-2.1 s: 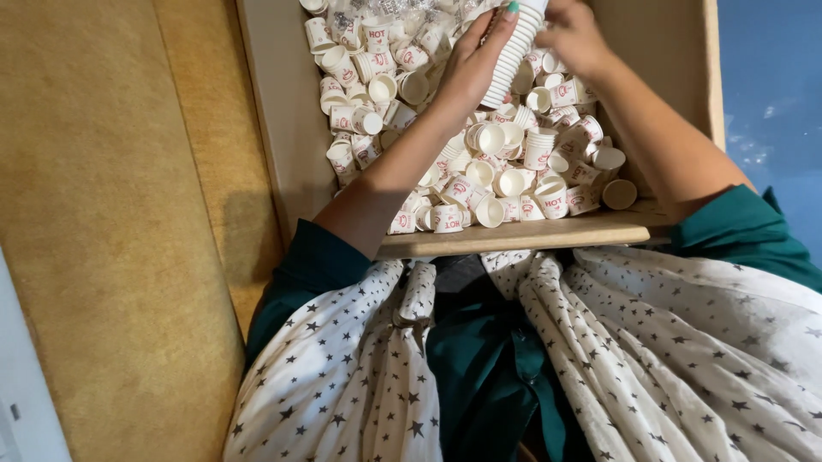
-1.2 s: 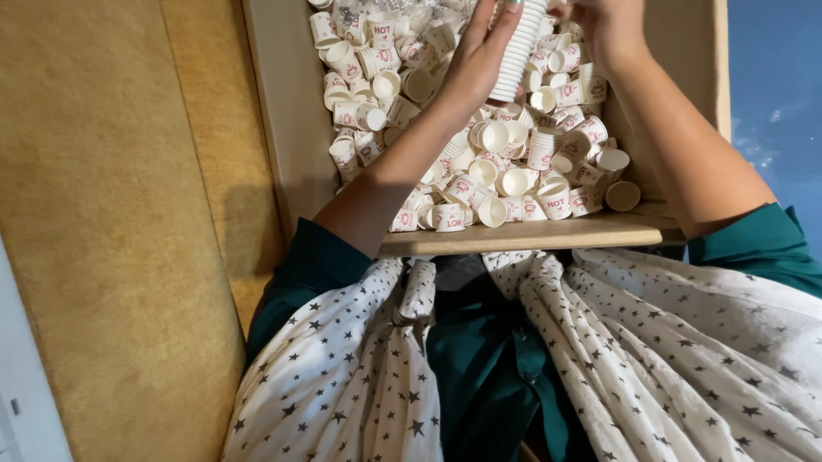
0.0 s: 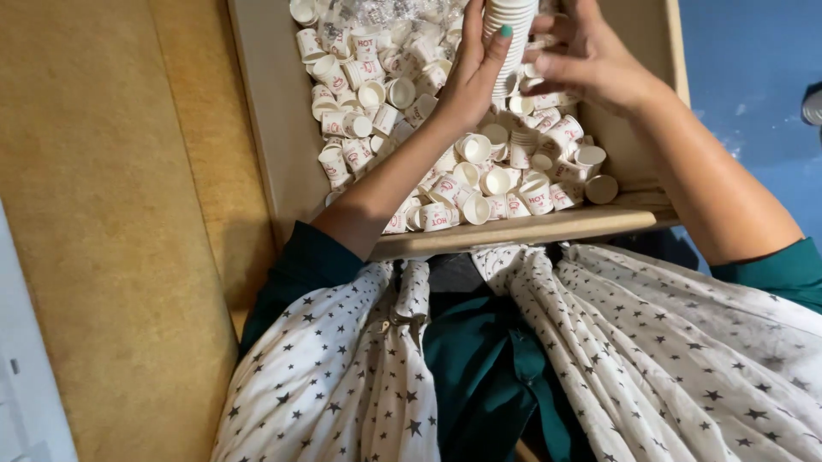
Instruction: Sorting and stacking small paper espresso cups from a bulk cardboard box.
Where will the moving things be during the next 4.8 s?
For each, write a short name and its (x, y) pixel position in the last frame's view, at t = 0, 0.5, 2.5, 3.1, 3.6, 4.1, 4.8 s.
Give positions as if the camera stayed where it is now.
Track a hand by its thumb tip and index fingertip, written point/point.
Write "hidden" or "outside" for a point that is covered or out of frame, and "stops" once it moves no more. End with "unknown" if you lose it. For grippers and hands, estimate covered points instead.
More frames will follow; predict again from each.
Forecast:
stack of white paper cups: (509, 32) (733, 22) (784, 71) stops
clear plastic sleeve: hidden hidden hidden (764, 18) (669, 34) (706, 46) (702, 48)
right hand: (538, 57)/outside (682, 62)/(730, 8) outside outside/(816, 13) outside/(818, 21) (810, 6)/(790, 34) (801, 32)/(795, 31)

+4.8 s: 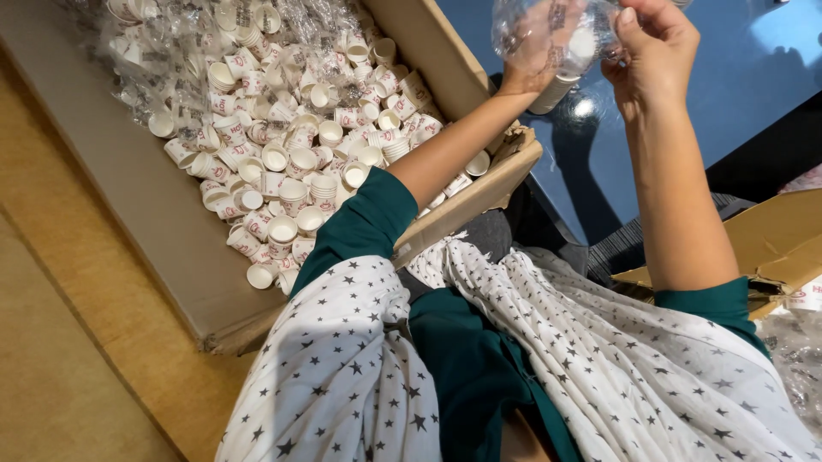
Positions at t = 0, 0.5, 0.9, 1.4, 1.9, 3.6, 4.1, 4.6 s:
stack of white paper cups: (565, 77) (565, 77) (600, 71) (583, 49) (569, 60) (634, 54) (639, 49) (624, 78)
clear plastic sleeve: (559, 32) (594, 50) (589, 67) (577, 48) (559, 59) (632, 53) (639, 47) (624, 78)
left hand: (578, 28)/(572, 16) (553, 69)/(546, 71) (547, 98)/(542, 103) (552, 64)/(548, 59) (571, 43)/(565, 33) (571, 44)/(539, 33) (557, 20)/(542, 11) (334, 129)/(327, 126)
right hand: (626, 5)/(621, 5) (597, 78)/(594, 62) (582, 83)/(577, 74) (617, 46)/(589, 42) (647, 16)/(623, 25) (575, 83)/(602, 59) (602, 68)/(660, 66) (381, 104)/(381, 75)

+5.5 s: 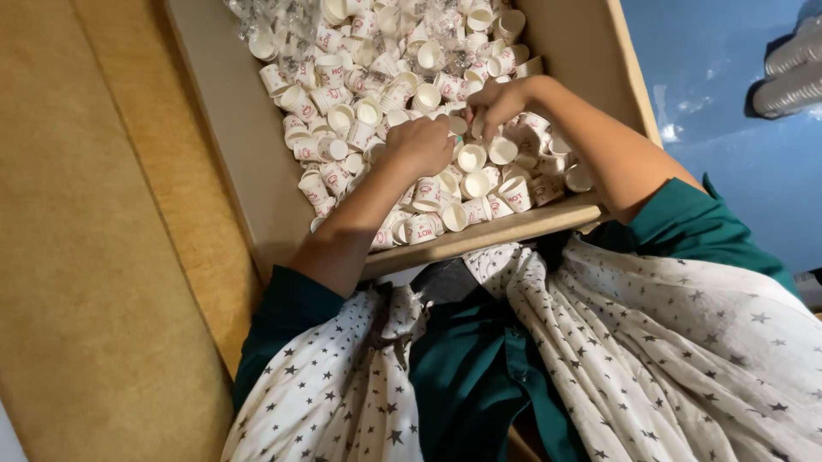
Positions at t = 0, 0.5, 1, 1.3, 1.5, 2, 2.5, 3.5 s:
stack of white paper cups: hidden hidden hidden (454, 76) (433, 69) (442, 69) (454, 70) (444, 65)
left hand: (454, 140)/(439, 133) (449, 126)/(432, 120) (450, 130)/(432, 114) (452, 77)/(423, 62) (419, 56)/(426, 55) (424, 58)/(424, 46) (440, 59)/(439, 52) (431, 57)/(436, 53)
right hand: (490, 147)/(473, 123) (492, 131)/(482, 73) (488, 111)/(486, 74) (455, 87)/(456, 68) (463, 71)/(456, 72) (467, 100)/(476, 86) (494, 54)/(505, 48) (467, 83)/(474, 59)

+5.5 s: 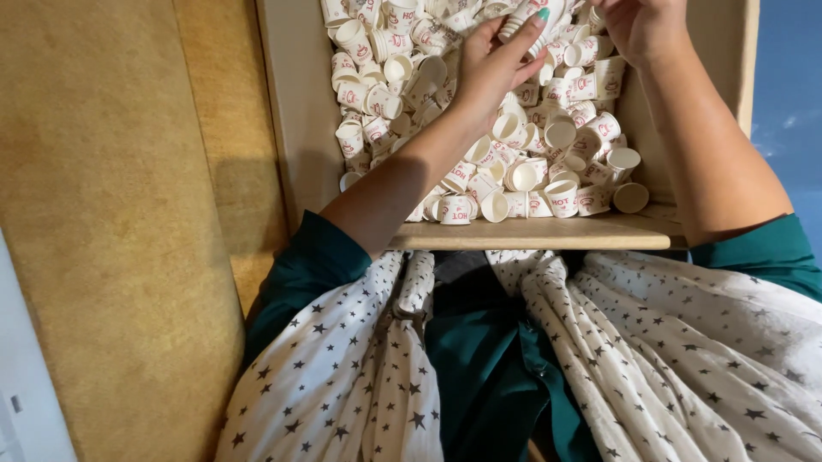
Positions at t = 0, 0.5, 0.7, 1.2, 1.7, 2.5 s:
stack of white paper cups: (529, 22) (539, 32) (547, 32) (537, 34) (529, 50) (545, 49)
left hand: (535, 23)/(533, 25) (543, 27)/(544, 30) (538, 27)/(539, 31) (531, 32)/(526, 31) (527, 43)/(521, 45) (545, 29)/(547, 58)

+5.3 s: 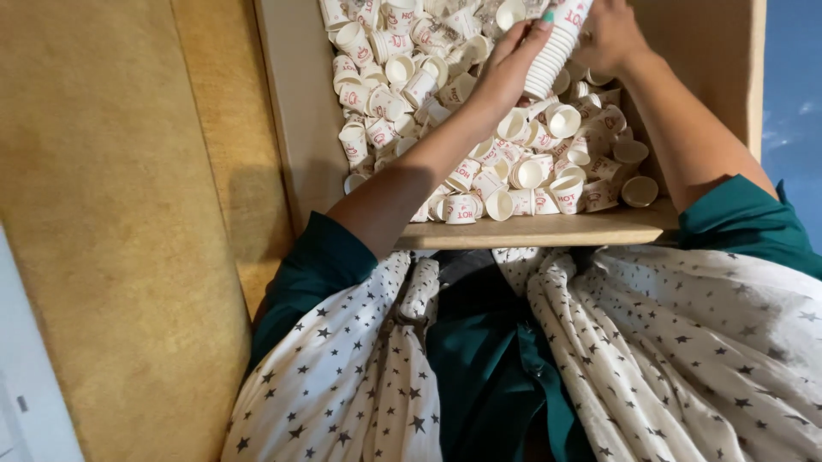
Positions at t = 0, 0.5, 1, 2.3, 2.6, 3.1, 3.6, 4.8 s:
stack of white paper cups: (556, 47) (568, 62) (546, 68) (549, 65) (547, 63) (540, 62) (539, 63) (538, 72)
left hand: (543, 22)/(551, 28) (558, 43)/(569, 54) (537, 48)/(543, 60) (546, 36)/(553, 47) (542, 35)/(543, 39) (536, 33)/(540, 44) (537, 27)/(532, 20) (542, 40)/(535, 32)

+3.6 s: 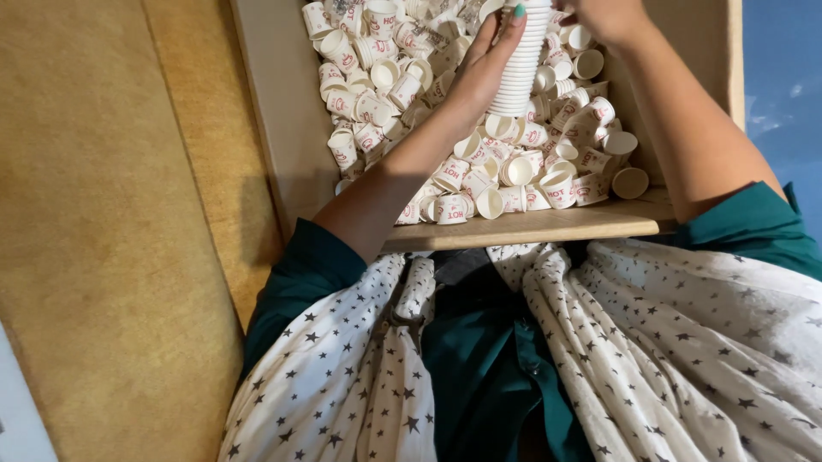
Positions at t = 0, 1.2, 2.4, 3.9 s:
stack of white paper cups: (521, 58) (522, 67) (520, 52) (803, 125)
left hand: (516, 22)/(513, 14) (522, 34)/(517, 27) (523, 28)/outside outside
right hand: (548, 16)/(546, 6) outside outside (711, 150)/(805, 122)

